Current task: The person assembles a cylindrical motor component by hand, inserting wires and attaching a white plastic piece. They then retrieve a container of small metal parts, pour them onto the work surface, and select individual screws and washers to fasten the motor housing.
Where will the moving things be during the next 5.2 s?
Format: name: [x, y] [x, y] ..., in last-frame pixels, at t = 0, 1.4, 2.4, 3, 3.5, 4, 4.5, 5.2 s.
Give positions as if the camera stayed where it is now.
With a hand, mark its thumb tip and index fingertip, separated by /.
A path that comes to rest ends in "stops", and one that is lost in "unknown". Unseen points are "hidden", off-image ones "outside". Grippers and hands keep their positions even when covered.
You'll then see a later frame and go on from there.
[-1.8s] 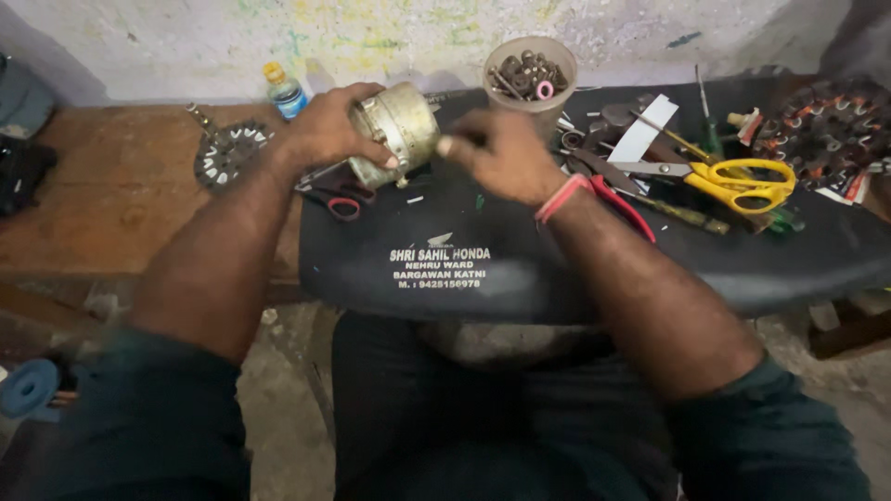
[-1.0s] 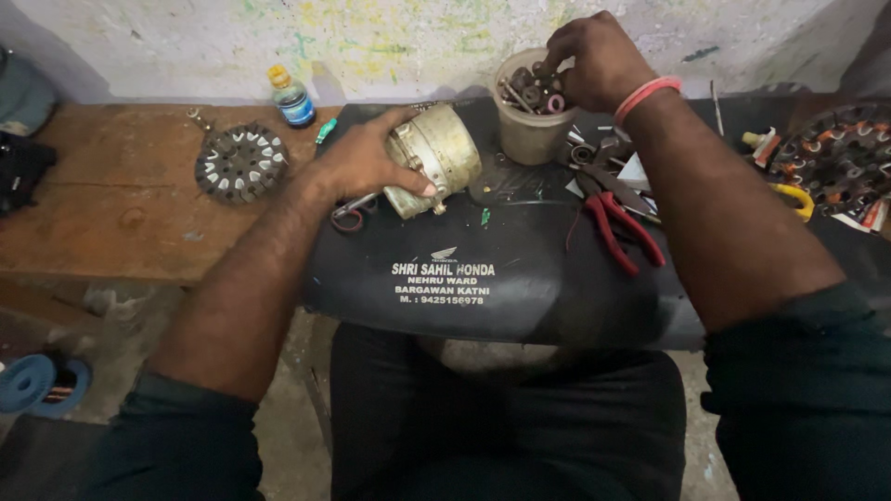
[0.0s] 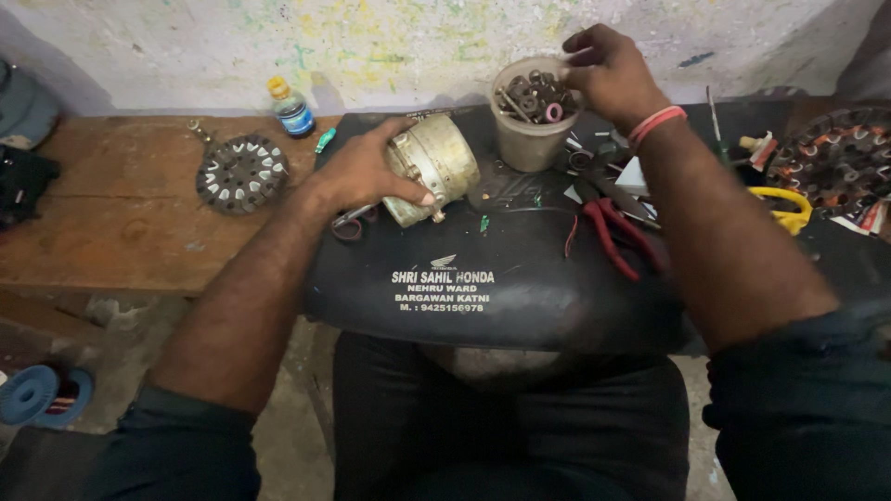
cylindrical metal motor: [430, 168] [425, 161] [425, 161] [425, 161] [425, 161] [442, 179] [445, 169] [413, 156]
translucent plastic container: [535, 113] [563, 132] [564, 131] [560, 133] [555, 128] [544, 133] stops
bunch of screws, nuts and washers: [535, 97] [554, 136] [553, 175] [549, 176] [539, 178] stops
left hand: [425, 206]/[410, 120] [555, 90]/[560, 76] [528, 157]/[534, 130] [516, 154]/[523, 134] [514, 155]/[518, 132] [482, 167]/[473, 97] [452, 201]/[451, 109] [426, 174]/[404, 91]
right hand: [571, 74]/[568, 59] [574, 169]/[593, 152] [590, 182]/[594, 170] [575, 233]/[557, 205] [566, 198]/[547, 167] [597, 242]/[571, 212] [558, 216]/[536, 180] [543, 235]/[538, 197]

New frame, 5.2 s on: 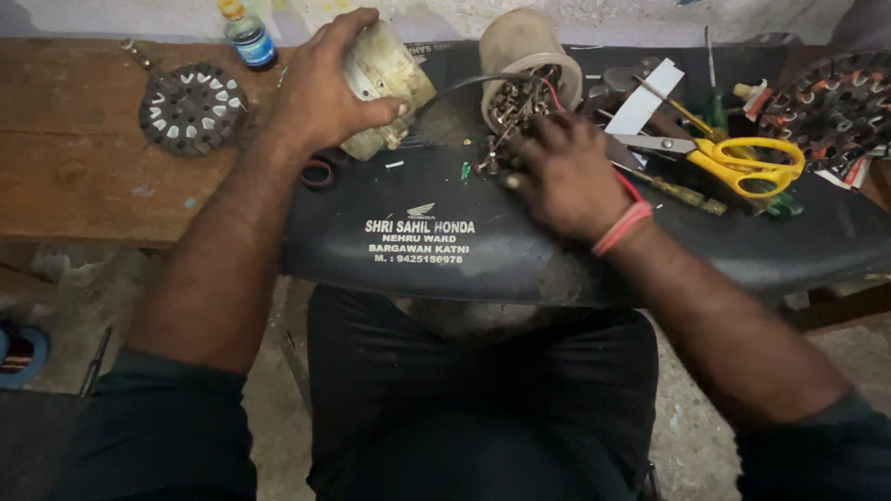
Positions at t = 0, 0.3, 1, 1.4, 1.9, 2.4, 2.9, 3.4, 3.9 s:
cylindrical metal motor: [381, 86] [388, 86] [362, 79] stops
translucent plastic container: [528, 64] [528, 64] [513, 65] [507, 68] [505, 74] [501, 69] [501, 73] [501, 79] [516, 74]
bunch of screws, nuts and washers: [518, 114] [525, 124] [518, 139] [517, 139] [513, 145] [514, 153] [514, 145] [514, 150] [517, 158]
left hand: [397, 112]/[368, 10] [400, 108]/[365, 19] [378, 78]/[331, 19] [380, 83]/[333, 22] [377, 81]/[330, 20] stops
right hand: [522, 180]/[518, 138] [518, 211]/[497, 183] [550, 49]/[561, 32] [486, 56]/[510, 30] [499, 64]/[532, 21] [499, 72]/[550, 13] [496, 62]/[530, 29] [485, 64]/[508, 54] [511, 48]/[535, 20]

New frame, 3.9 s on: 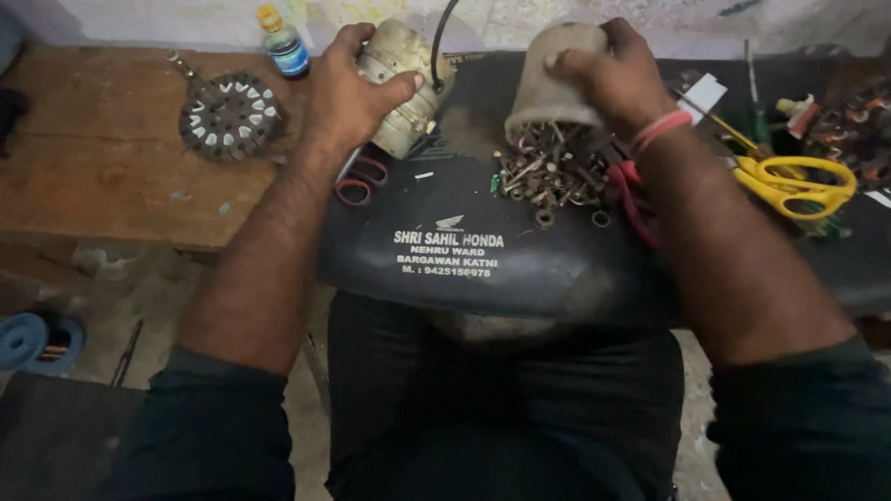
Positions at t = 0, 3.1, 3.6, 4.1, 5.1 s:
translucent plastic container: [560, 84] hidden hidden hidden [758, 50]
bunch of screws, nuts and washers: [554, 170] [556, 165] [556, 165] [556, 165] [537, 162]

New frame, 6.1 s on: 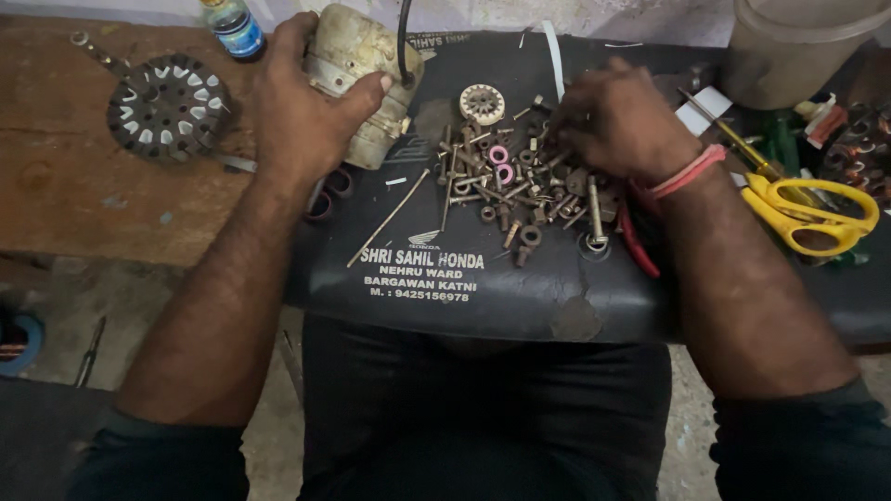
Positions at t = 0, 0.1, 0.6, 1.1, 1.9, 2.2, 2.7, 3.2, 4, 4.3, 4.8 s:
right hand: [568, 139]/[559, 126] [569, 136]/[562, 118] [562, 126]/[558, 110] [581, 157]/[564, 148] [528, 154]/[522, 137] [532, 145]/[522, 127] [538, 153]/[506, 142] [565, 128]/[541, 105] [490, 202]/[473, 177] [530, 149]/[528, 133] [531, 150]/[512, 141]

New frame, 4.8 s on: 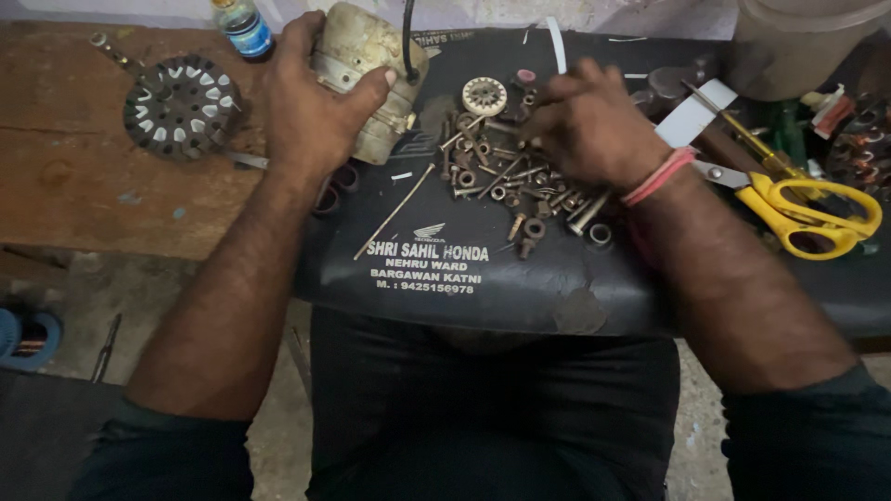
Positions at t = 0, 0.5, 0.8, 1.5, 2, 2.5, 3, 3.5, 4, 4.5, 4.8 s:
bunch of screws, nuts and washers: [523, 171] [522, 170] [526, 166] [545, 159] [550, 165] [548, 162] [557, 163] [561, 158] [557, 155] [538, 165] [534, 168]
left hand: [387, 76]/[320, 15] [385, 77]/[317, 14] [385, 77]/[318, 15] [561, 223]/[567, 161] [520, 165]/[522, 149] [567, 190]/[607, 155] [486, 164]/[519, 140] [544, 199]/[553, 164] [498, 198]/[493, 184] stops
right hand: [543, 144]/[523, 135] [532, 166]/[517, 154] [576, 143]/[568, 116] [605, 84]/[617, 77] [602, 90]/[613, 76] [604, 89]/[615, 74] [603, 90]/[613, 76] [601, 91]/[610, 73] [580, 141]/[574, 120] [548, 141]/[540, 131] [547, 141]/[544, 126]

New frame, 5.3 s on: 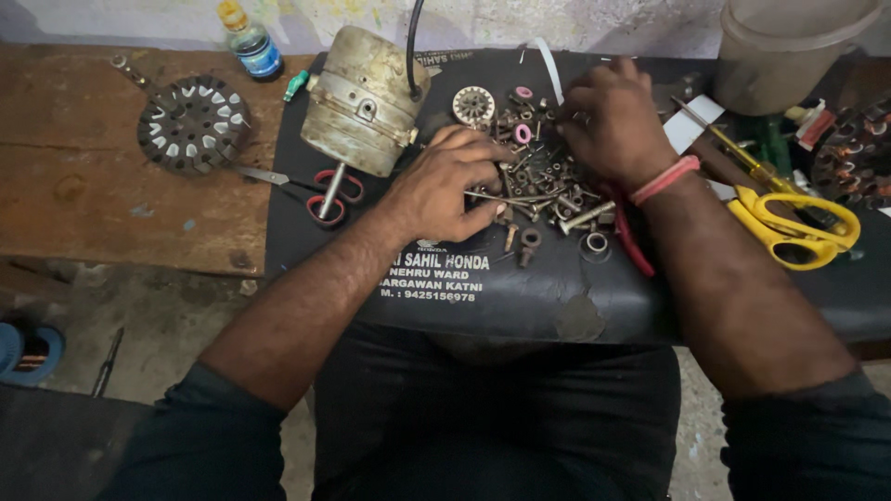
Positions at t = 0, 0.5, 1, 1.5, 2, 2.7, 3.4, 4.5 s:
cylindrical metal motor: [365, 102] [365, 102] [372, 104] [424, 100] stops
bunch of screws, nuts and washers: [539, 178] [530, 180] [515, 187] stops
small metal nut: hidden hidden [565, 100] [456, 112] [450, 119] [449, 121] [450, 122] hidden
left hand: [491, 209]/[487, 196] [499, 211]/[501, 180] [399, 145]/[342, 7] [443, 165]/[419, 38] [438, 161]/[422, 39] [444, 160]/[426, 38] [447, 162]/[426, 40] [434, 146]/[427, 36]
right hand: [561, 130]/[564, 116] [554, 148]/[546, 138] [561, 96]/[569, 96] [470, 110]/[461, 100] [456, 118]/[466, 82] [456, 115]/[459, 98] [458, 112]/[458, 105] [444, 122]/[456, 104]

